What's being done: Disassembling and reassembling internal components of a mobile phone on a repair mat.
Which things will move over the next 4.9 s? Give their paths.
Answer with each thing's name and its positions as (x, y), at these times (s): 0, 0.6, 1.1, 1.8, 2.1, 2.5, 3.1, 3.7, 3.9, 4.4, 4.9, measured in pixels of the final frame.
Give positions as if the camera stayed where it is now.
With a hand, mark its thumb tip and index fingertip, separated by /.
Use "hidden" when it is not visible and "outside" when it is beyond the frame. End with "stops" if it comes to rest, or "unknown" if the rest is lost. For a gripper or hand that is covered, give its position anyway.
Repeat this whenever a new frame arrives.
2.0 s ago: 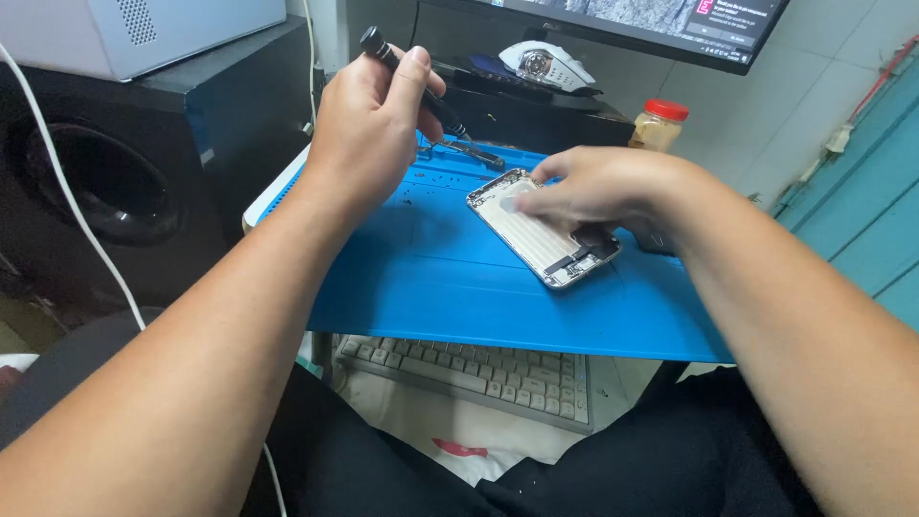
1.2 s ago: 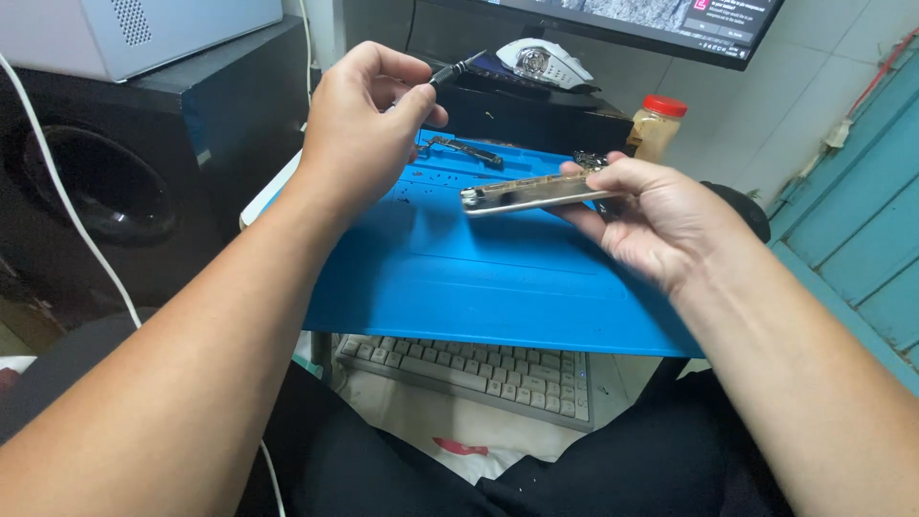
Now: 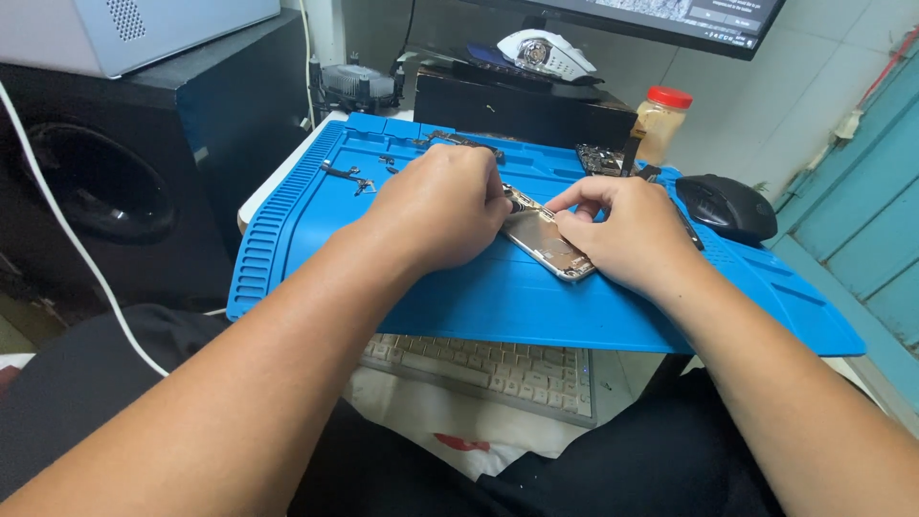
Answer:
black precision screwdriver: (510, 205) hidden hidden hidden hidden hidden hidden (518, 185) (479, 144) (386, 48) (389, 50)
left hand: (487, 192)/(491, 196) (502, 198)/(498, 198) (509, 200)/(505, 199) (506, 194)/(499, 191) (504, 187)/(502, 191) (503, 195)/(499, 196) (499, 198)/(505, 200) (512, 172)/(514, 175) (497, 157)/(501, 159) (375, 41)/(378, 59) (379, 41)/(382, 55)
right hand: (564, 215)/(548, 209) (565, 216)/(547, 209) (566, 215)/(545, 208) (565, 213)/(545, 207) (565, 215)/(545, 207) (567, 215)/(546, 207) (566, 214)/(547, 206) (564, 190)/(551, 191) (559, 181)/(550, 185) (431, 188)/(444, 185) (435, 192)/(440, 184)

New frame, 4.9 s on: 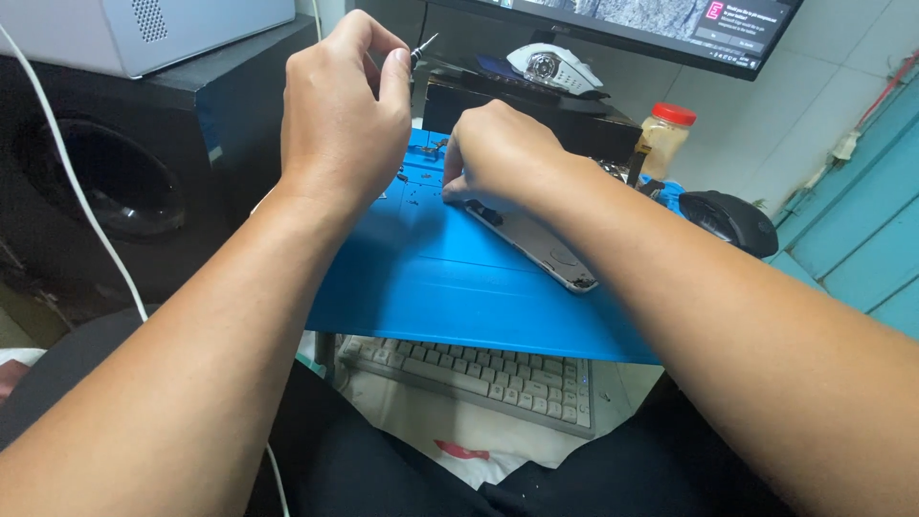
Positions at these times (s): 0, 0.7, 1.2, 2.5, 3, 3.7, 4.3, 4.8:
gold phone rear housing: (534, 243) (534, 243) (549, 243) (551, 246) (553, 249) (553, 249) (554, 246) (539, 242)
black precision screwdriver: (411, 59) (489, 129) (508, 199) (527, 216) (534, 224) (528, 218) (524, 207) (491, 139)
left hand: (402, 50)/(403, 64) (489, 133)/(494, 129) (508, 203)/(512, 189) (504, 202)/(505, 207) (509, 209)/(508, 219) (502, 200)/(501, 212) (509, 190)/(509, 202) (486, 131)/(476, 149)
right hand: (446, 199)/(451, 191) (573, 205)/(569, 213) (565, 223)/(564, 221) (571, 231)/(563, 224) (583, 232)/(565, 224) (584, 232)/(563, 222) (566, 221)/(559, 219) (556, 226)/(546, 228)

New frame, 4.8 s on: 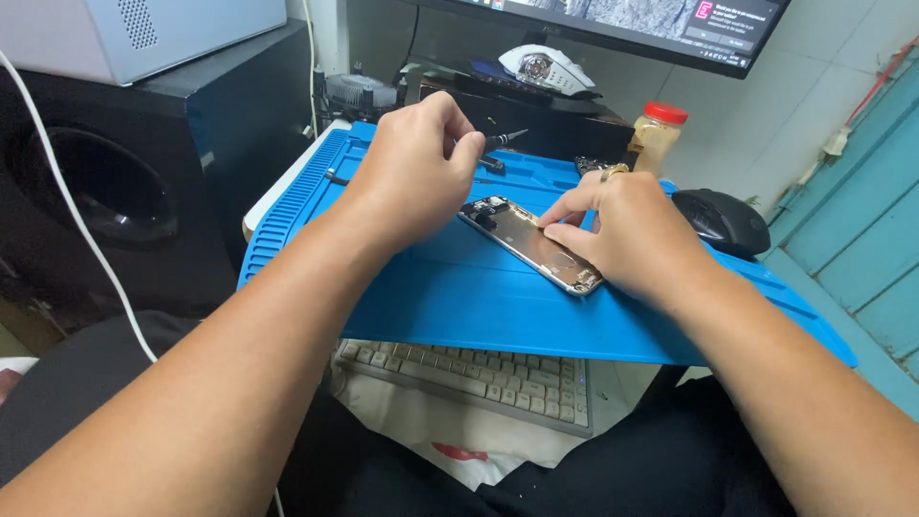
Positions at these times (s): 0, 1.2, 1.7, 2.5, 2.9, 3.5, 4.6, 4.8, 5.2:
black precision screwdriver: (482, 142) (449, 104) (457, 115) (471, 176) (494, 205) hidden hidden hidden hidden
left hand: (478, 135)/(467, 152) (437, 100)/(431, 116) (447, 110)/(440, 128) (458, 167)/(455, 170) (470, 192)/(474, 197) (467, 194)/(471, 205) (481, 197)/(475, 194) (478, 199)/(472, 197) (477, 186)/(474, 190)
right hand: (549, 228)/(540, 230) (532, 79)/(534, 86) (554, 63)/(551, 68) (534, 203)/(529, 201) (536, 213)/(525, 206) stops

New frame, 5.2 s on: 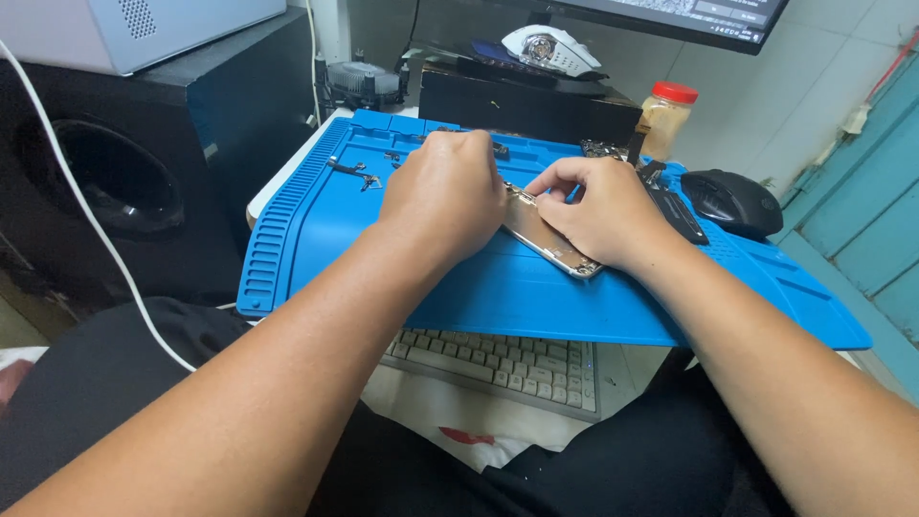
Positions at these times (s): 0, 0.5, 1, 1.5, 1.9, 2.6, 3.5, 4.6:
left hand: (482, 172)/(478, 176) (478, 178)/(483, 180) (476, 180)/(480, 174) (482, 181)/(481, 176) (484, 182)/(485, 179) (405, 166)/(405, 189) (405, 182)/(400, 182) (491, 190)/(485, 204)

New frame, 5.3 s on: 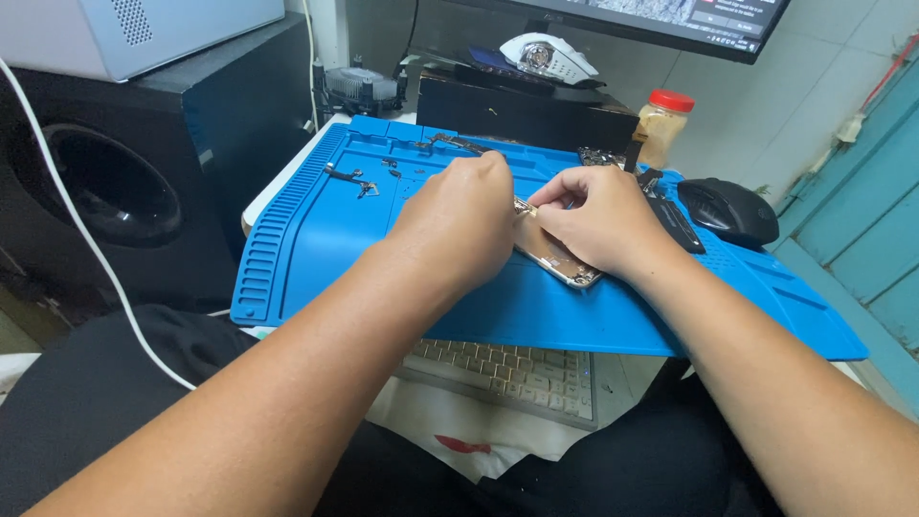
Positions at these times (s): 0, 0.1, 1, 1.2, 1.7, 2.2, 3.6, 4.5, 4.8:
left hand: (491, 203)/(482, 196) (495, 201)/(484, 192) (499, 198)/(490, 193) (499, 199)/(490, 191) (498, 200)/(488, 195) (498, 204)/(492, 202) (401, 185)/(400, 196) (399, 103)/(415, 86) (398, 98)/(415, 77)
right hand: (545, 212)/(531, 205) (546, 213)/(534, 205) (545, 211)/(531, 205) (543, 210)/(531, 204) (544, 211)/(532, 206) (543, 211)/(529, 204) (545, 212)/(524, 196) (530, 203)/(512, 210) (521, 206)/(522, 216)

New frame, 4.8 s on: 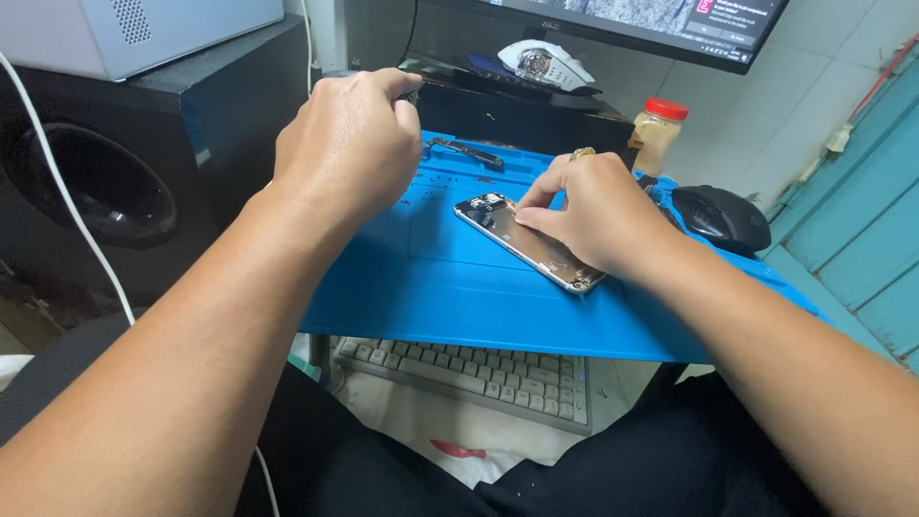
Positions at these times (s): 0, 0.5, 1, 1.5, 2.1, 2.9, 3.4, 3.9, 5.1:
gold phone rear housing: (528, 243) (528, 243) (528, 243) (528, 243) (539, 243) (533, 210) (525, 229) stops
black precision screwdriver: (408, 95) (407, 95) (406, 98) (413, 99) (420, 80) (390, 69) (443, 121) (455, 126) (489, 137)
left hand: (398, 102)/(415, 82) (395, 101)/(415, 80) (401, 107)/(417, 90) (403, 108)/(419, 94) (413, 86)/(434, 72) (404, 46)/(424, 74) (466, 131)/(462, 98) (477, 145)/(472, 92) (482, 173)/(511, 58)
right hand: (519, 211)/(519, 221) (515, 208)/(520, 222) (508, 206)/(519, 220) (489, 163)/(493, 166) (502, 251)/(525, 191) (562, 250)/(485, 187) (573, 258)/(487, 207) (512, 264)/(499, 203) (508, 261)/(500, 199)

